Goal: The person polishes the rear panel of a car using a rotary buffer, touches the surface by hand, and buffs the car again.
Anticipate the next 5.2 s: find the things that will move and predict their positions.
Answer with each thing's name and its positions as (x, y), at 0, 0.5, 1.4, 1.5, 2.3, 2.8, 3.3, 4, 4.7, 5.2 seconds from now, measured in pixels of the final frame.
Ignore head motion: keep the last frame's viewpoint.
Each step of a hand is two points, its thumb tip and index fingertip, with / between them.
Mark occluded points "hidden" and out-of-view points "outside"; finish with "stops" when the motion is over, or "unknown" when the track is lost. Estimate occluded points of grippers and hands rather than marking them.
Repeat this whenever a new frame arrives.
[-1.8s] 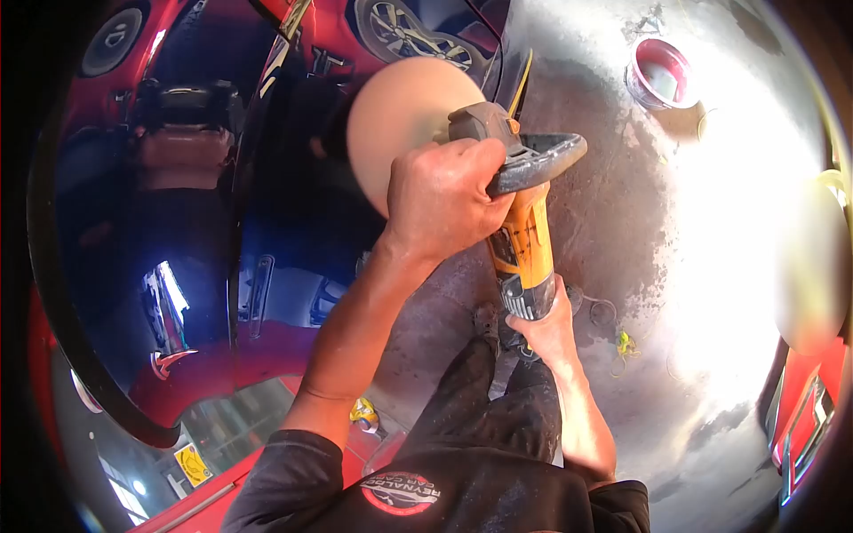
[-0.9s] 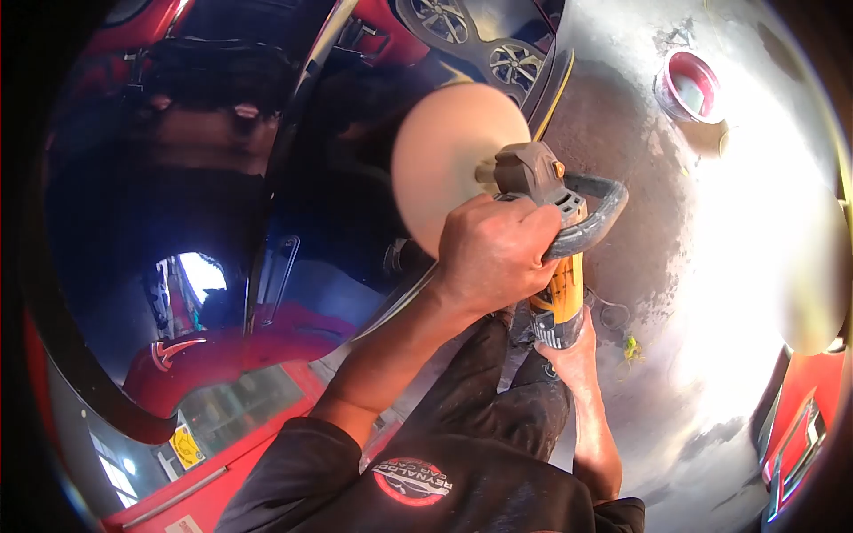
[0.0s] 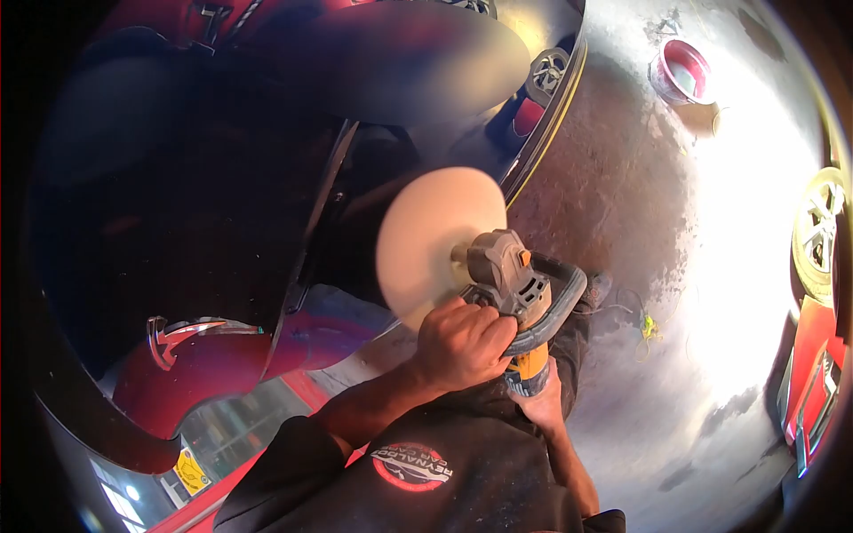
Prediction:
yellow rotary buffer with foam pad: (507, 282) (534, 232) (525, 255) (530, 264) (556, 242) (563, 229) (550, 234) (552, 210) (513, 259) (492, 284)
left hand: (508, 327)/(494, 337) (553, 274)/(551, 273) (559, 283)/(546, 309) (558, 286)/(546, 311) (582, 271)/(575, 280) (589, 265)/(583, 261) (568, 277)/(553, 280) (574, 257)/(549, 260) (505, 320)/(484, 326) (492, 349)/(467, 357)
right hand: (509, 385)/(534, 354) (533, 352)/(559, 315) (541, 357)/(562, 319) (543, 362)/(562, 324) (572, 347)/(591, 313) (582, 346)/(600, 308) (554, 353)/(578, 314) (554, 350)/(578, 308) (534, 375)/(559, 337) (522, 393)/(547, 351)

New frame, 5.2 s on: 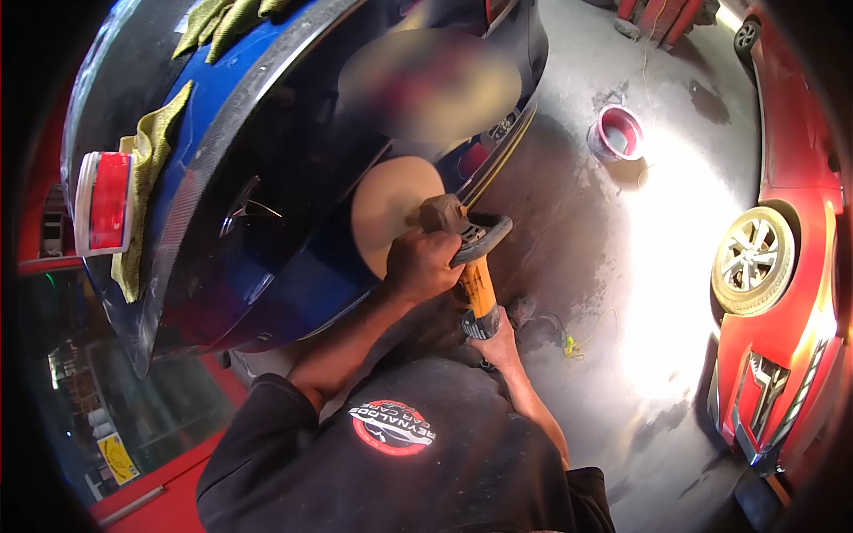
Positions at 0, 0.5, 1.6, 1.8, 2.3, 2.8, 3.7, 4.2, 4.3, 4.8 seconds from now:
yellow rotary buffer with foam pad: (456, 237) (479, 203) (483, 227) (498, 204) (516, 180) (496, 194) (392, 300) (387, 308) (399, 294) (449, 243)
left hand: (461, 257)/(449, 255) (487, 220)/(474, 218) (499, 240)/(490, 235) (510, 215)/(504, 212) (525, 187)/(517, 184) (503, 207)/(496, 204) (383, 342)/(373, 337) (380, 341)/(369, 333) (396, 324)/(385, 314) (457, 256)/(445, 242)
right hand: (468, 339)/(486, 307) (484, 311)/(503, 283) (502, 318)/(514, 289) (508, 302)/(520, 274) (526, 277)/(541, 248) (516, 286)/(530, 255) (414, 374)/(431, 350) (408, 384)/(423, 359) (417, 373)/(434, 349) (453, 329)/(473, 304)

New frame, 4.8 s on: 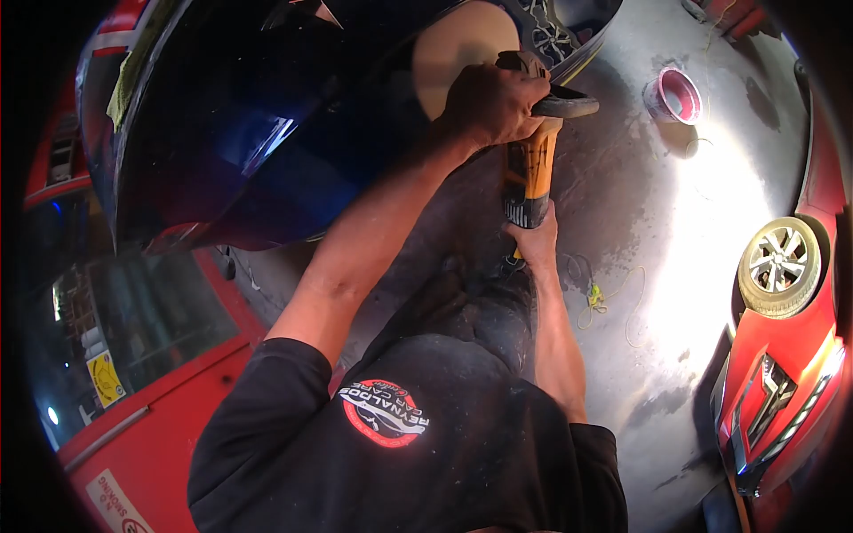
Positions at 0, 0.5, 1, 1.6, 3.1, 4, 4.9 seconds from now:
yellow rotary buffer with foam pad: (525, 113) (522, 118) (493, 132) (394, 212) (478, 129) (481, 144) (539, 121)
left hand: (542, 117)/(532, 97) (536, 124)/(528, 107) (492, 153)/(486, 137) (365, 238)/(354, 245) (457, 153)/(450, 139) (470, 162)/(461, 152) (544, 128)/(539, 117)
right hand: (505, 224)/(531, 200) (507, 229)/(534, 203) (488, 242)/(513, 215) (437, 284)/(459, 249) (496, 237)/(526, 207) (486, 245)/(517, 217) (508, 230)/(534, 210)

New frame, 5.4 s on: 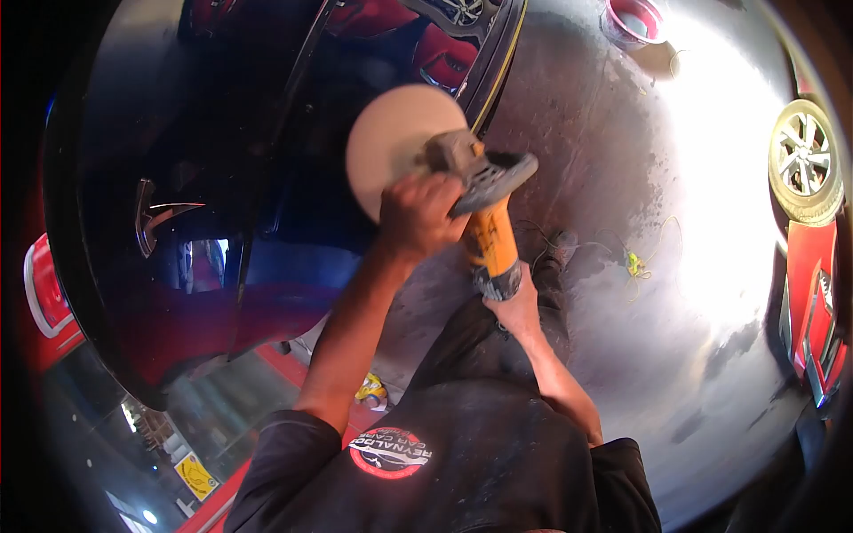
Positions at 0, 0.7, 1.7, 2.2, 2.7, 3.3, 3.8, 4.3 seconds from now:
yellow rotary buffer with foam pad: (469, 180) (449, 138) (471, 73) (491, 87) (524, 89) (403, 280) (367, 340) (412, 292)
left hand: (462, 201)/(450, 199) (437, 159)/(420, 169) (468, 77)/(445, 84) (500, 87)/(489, 85) (540, 74)/(529, 70) (388, 304)/(375, 310) (354, 368)/(343, 373) (397, 308)/(383, 311)
right hand: (485, 293)/(509, 259) (487, 257)/(510, 221) (517, 192)/(537, 151) (524, 217)/(543, 178) (532, 221)/(552, 189) (440, 364)/(460, 337) (418, 398)/(434, 372) (443, 372)/(464, 345)

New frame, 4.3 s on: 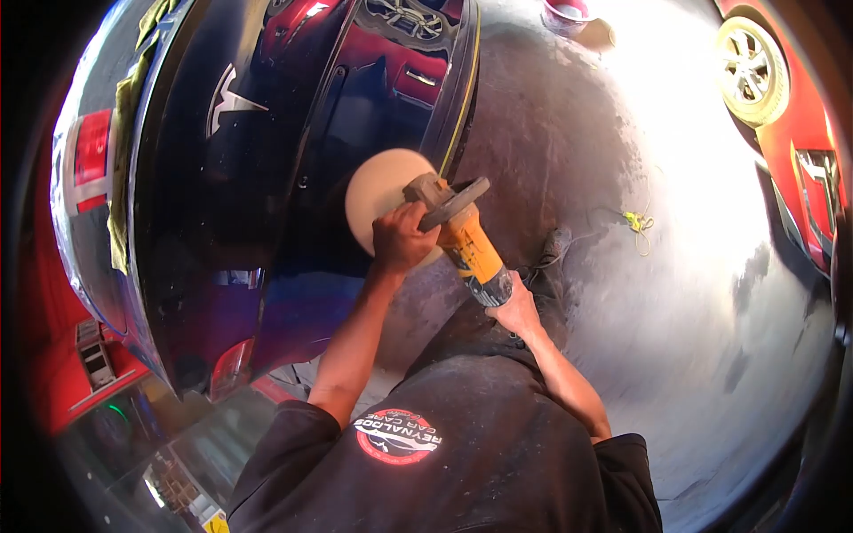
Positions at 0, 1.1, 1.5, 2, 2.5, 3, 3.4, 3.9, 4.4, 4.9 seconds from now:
yellow rotary buffer with foam pad: (444, 213) (483, 124) (476, 99) (479, 106) (489, 76) (484, 33) (487, 36) (478, 9) (480, 39) outside
left hand: (434, 219)/(422, 220) (479, 117)/(469, 117) (471, 90)/(462, 91) (478, 100)/(469, 99) (486, 61)/(477, 61) (485, 11)/(475, 4) (490, 18)/(480, 9) outside (491, 13)/(486, 4) outside
right hand: (489, 308)/(503, 276) (526, 214)/(536, 190) (524, 192)/(533, 166) (531, 192)/(537, 169) (548, 163)/(551, 137) (539, 115)/(546, 99) (540, 112)/(547, 97) (526, 91)/(532, 71) (537, 111)/(541, 96) (520, 47)/(526, 34)

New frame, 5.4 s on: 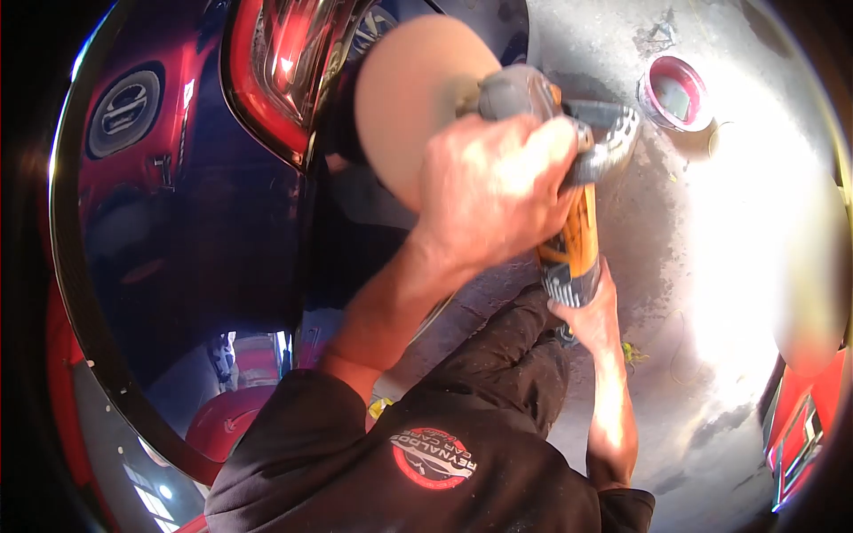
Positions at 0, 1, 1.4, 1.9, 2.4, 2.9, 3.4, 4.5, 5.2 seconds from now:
yellow rotary buffer with foam pad: (540, 147) (565, 193) (548, 263) (587, 193) (564, 244) (577, 225) (591, 186) (566, 255) (558, 266)
left hand: (557, 169)/(547, 159) (578, 199)/(569, 189) (577, 275)/(574, 269) (625, 186)/(621, 180) (597, 237)/(595, 233) (610, 213)/(606, 211) (623, 165)/(619, 162) (600, 241)/(597, 234) (593, 271)/(581, 255)
right hand: (553, 301)/(578, 254) (561, 329)/(583, 296) (543, 374)/(557, 341) (562, 307)/(571, 277) (550, 348)/(554, 315) (556, 328)/(561, 304) (571, 284)/(576, 267) (540, 344)/(545, 322) (538, 361)/(546, 330)

